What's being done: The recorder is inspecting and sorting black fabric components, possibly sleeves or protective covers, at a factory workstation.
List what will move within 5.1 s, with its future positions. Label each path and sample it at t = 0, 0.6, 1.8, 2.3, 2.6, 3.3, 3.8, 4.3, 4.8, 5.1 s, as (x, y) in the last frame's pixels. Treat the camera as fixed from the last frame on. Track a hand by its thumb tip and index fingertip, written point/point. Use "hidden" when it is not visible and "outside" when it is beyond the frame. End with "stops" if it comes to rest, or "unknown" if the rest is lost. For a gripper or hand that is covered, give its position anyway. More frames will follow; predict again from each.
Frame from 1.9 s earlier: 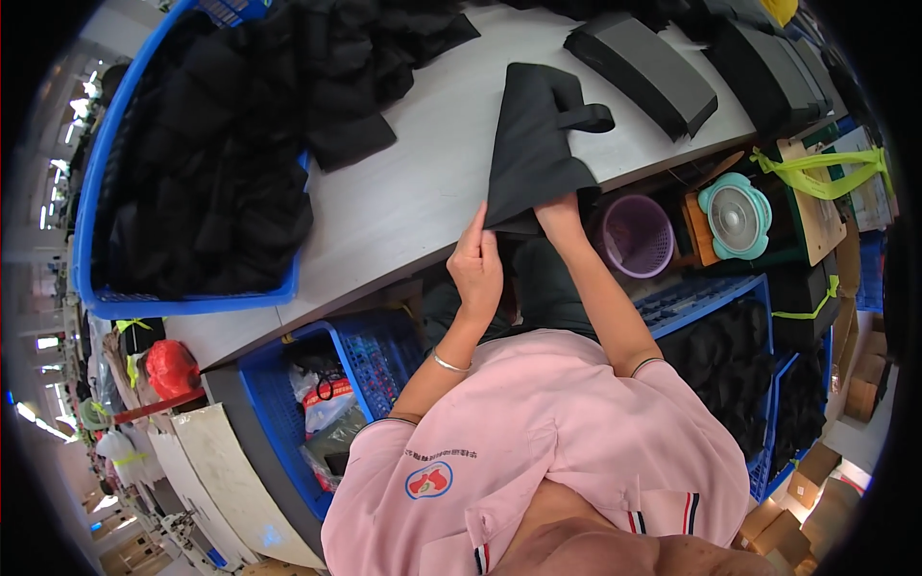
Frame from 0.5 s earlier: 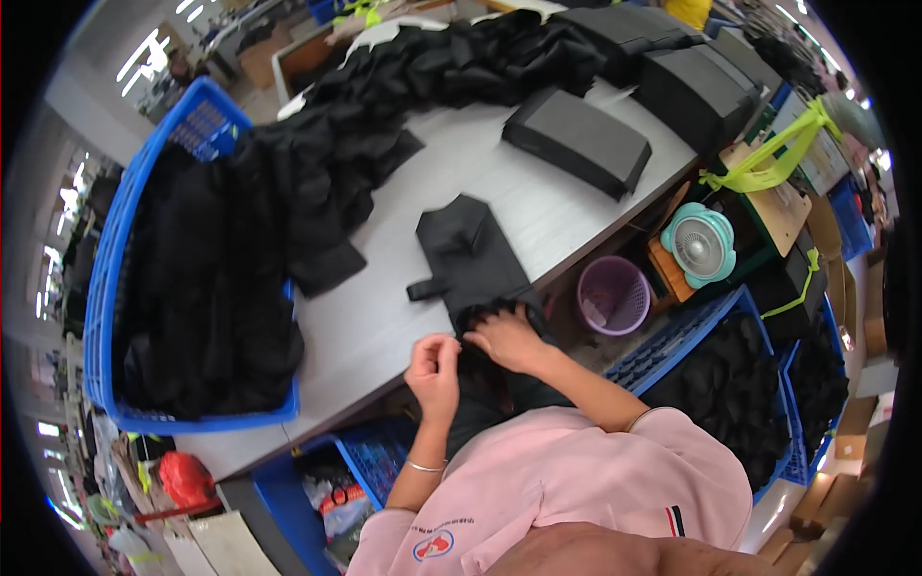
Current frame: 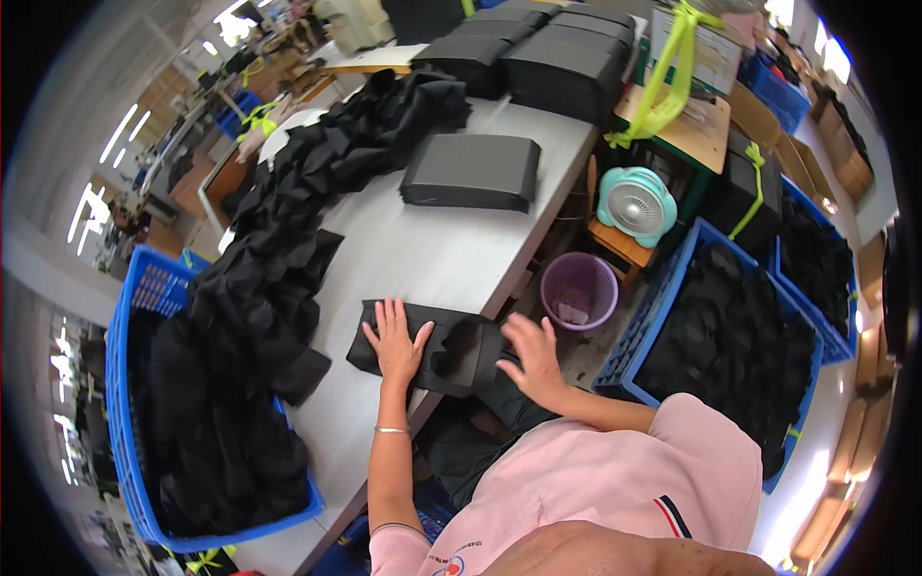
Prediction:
black fabric pouch with strap: (429, 346) (558, 318) hidden hidden hidden hidden hidden hidden hidden hidden
black fabric pouch with strap: (285, 360) (285, 360) (285, 360) (315, 360) (379, 365) (453, 347) (397, 390) (472, 369) (485, 422) (530, 422)
left hand: (429, 325)/(395, 300) (385, 344)/(356, 330) (331, 365)/(300, 363) (347, 382)/(340, 374) (427, 382)/(419, 371) (468, 381)/(473, 375) (332, 343)/(339, 340) (478, 373)/(475, 367) (436, 388)/(447, 383) (511, 445)/(527, 420)
right hand: (502, 363)/(508, 328) (601, 345)/(599, 334) (641, 493)/(592, 478) (621, 536)/(596, 540) (425, 384)/(418, 377) (424, 319)/(417, 317) (462, 423)/(463, 422) (479, 344)/(472, 315) (472, 367)/(467, 371) (455, 418)/(456, 416)

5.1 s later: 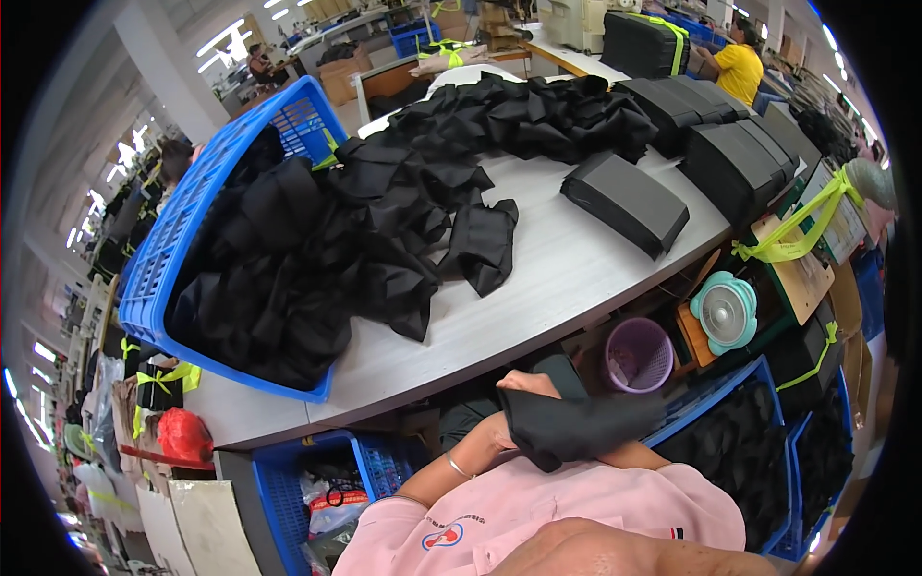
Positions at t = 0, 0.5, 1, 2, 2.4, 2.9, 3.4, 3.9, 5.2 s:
black fabric pouch with strap: (573, 425) (534, 410) (493, 393) (507, 381) (513, 398) (531, 332) (545, 274) (555, 275) (543, 259)
right hand: (503, 390)/(503, 389) (560, 355)/(549, 343) (552, 368)/(546, 371) (547, 382)/(551, 346) (561, 391)/(549, 376) (598, 366)/(606, 367) (601, 316)/(599, 312) (576, 303)/(567, 293) (573, 291)/(582, 274)

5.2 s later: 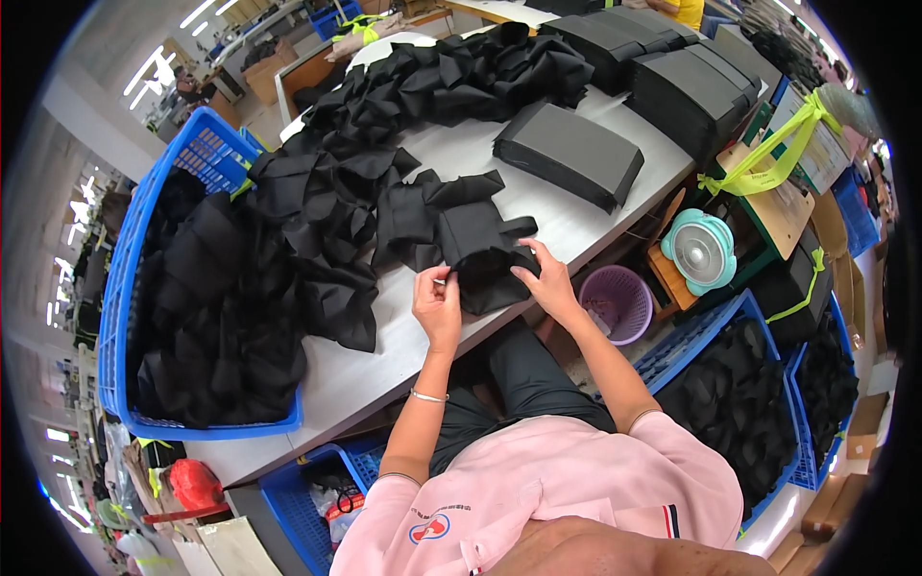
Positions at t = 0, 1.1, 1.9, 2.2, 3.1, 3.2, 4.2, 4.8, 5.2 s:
black fabric pouch with strap: (478, 242) (482, 243) (482, 243) (482, 243) (484, 217) (483, 218) (505, 253) (511, 251) (513, 258)
dark gray stiffener sheet: (572, 147) (571, 140) (494, 327) (473, 343) (534, 322) (533, 322) hidden (527, 334) (530, 339)
left hand: (448, 283)/(444, 268) (416, 286)/(398, 265) (478, 363)/(516, 300) (491, 353)/(503, 328) (474, 282)/(471, 266) (466, 282)/(464, 265) (504, 341)/(511, 325) (508, 331)/(463, 299) (503, 332)/(502, 303)
right hand: (523, 263)/(530, 243) (591, 164)/(592, 151) (537, 374)/(525, 357) (532, 373)/(534, 365) (563, 342)/(556, 320) (561, 338)/(557, 313) (524, 292)/(524, 276) (538, 272)/(522, 266) (546, 278)/(522, 269)

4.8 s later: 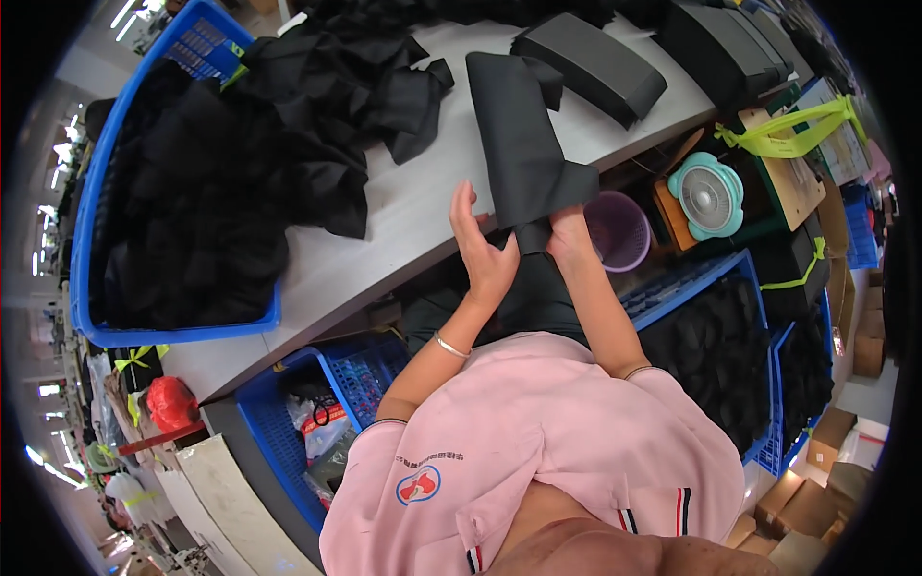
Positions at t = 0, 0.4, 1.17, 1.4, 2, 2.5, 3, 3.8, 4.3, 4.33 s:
black fabric pouch with strap: (524, 141) (528, 145) (515, 160) (518, 158) (514, 152) (505, 160) (516, 151) (490, 170) (485, 192) (485, 193)
left hand: (511, 228)/(468, 185) (509, 224)/(513, 189) (509, 241)/(512, 198) (506, 244)/(509, 199) (479, 241)/(472, 208) (468, 243)/(475, 240) (510, 240)/(517, 240) (457, 242)/(450, 240) (499, 185)/(500, 148) (498, 183)/(497, 146)
right hand: (549, 170)/(532, 163) (560, 175)/(533, 164) (549, 178)/(525, 171) (545, 175)/(524, 169) (515, 174)/(512, 157) (492, 224)/(483, 215) (499, 214)/(497, 205) (478, 243)/(482, 234) (479, 261)/(475, 248) (482, 262)/(478, 248)

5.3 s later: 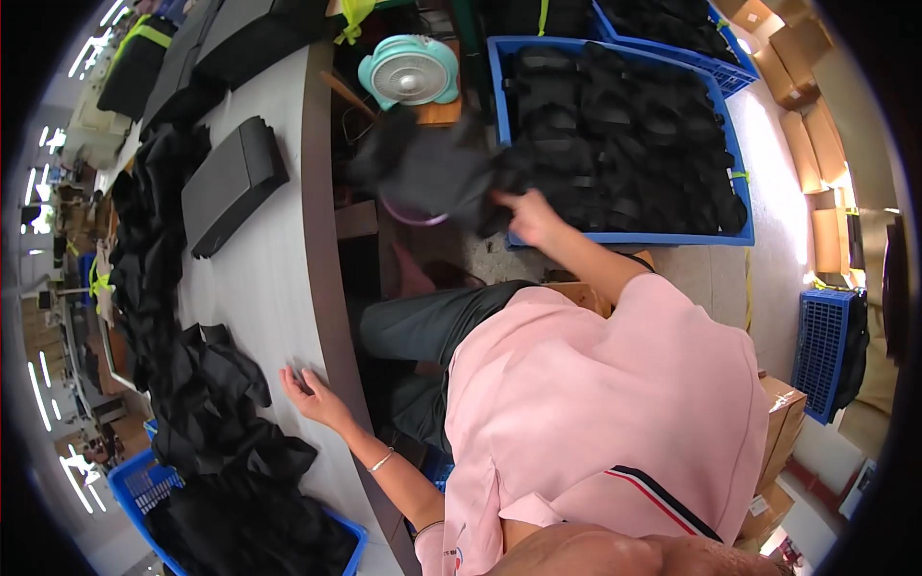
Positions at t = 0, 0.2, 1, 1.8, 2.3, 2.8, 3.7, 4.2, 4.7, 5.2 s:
black fabric pouch with strap: (429, 170) (570, 149) hidden hidden hidden hidden hidden hidden hidden hidden
black fabric pouch: (228, 367) (228, 367) (228, 367) (226, 363) (268, 339) (251, 330) (320, 306) (347, 330) (285, 277) (281, 282)
left hand: (304, 373)/(288, 368) (307, 367)/(295, 360) (314, 368)/(299, 358) (264, 356)/(252, 358) (286, 389)/(291, 379) (278, 338)/(272, 332) (323, 352)/(287, 340) (298, 353)/(301, 349) (374, 329)/(343, 330) (328, 343)/(321, 345)
right hand: (494, 194)/(492, 182) (598, 149)/(603, 144) (686, 143)/(693, 148) (418, 266)/(395, 257) (373, 315)/(354, 315) (315, 348)/(301, 350) (274, 313)/(260, 307) (307, 347)/(291, 344) (262, 300)/(253, 293) (277, 301)/(270, 292)

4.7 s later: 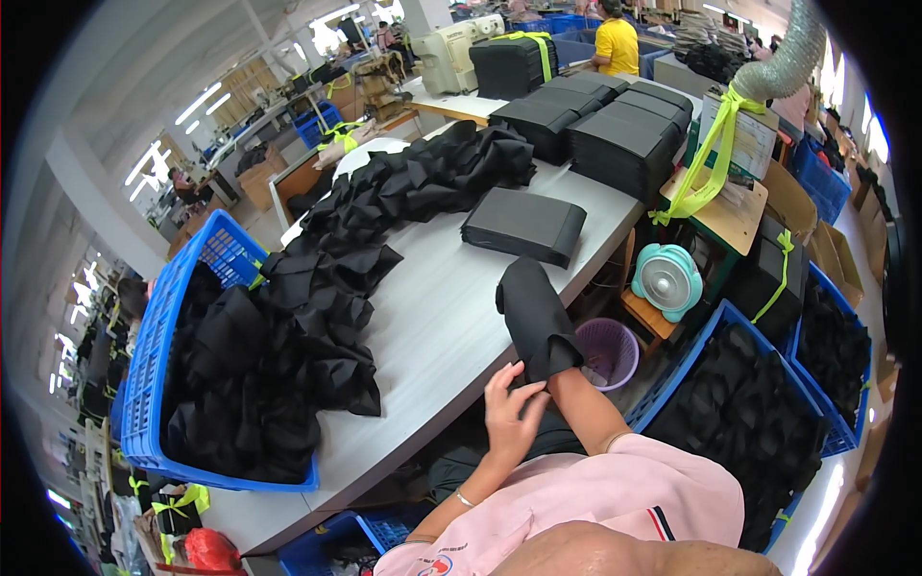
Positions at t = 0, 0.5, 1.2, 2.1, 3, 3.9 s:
black fabric pouch: (536, 317) (530, 316) (497, 346) (492, 383) (516, 450) (460, 415)
left hand: (547, 398)/(535, 379) (503, 375)/(496, 371) (457, 362)/(470, 361) (489, 377)/(491, 373) (554, 423)/(569, 407) (478, 378)/(465, 346)
right hand: (502, 309)/(501, 299) (501, 320)/(501, 310) (475, 344)/(475, 335) (508, 368)/(505, 336) (447, 470)/(461, 473) (495, 375)/(495, 376)

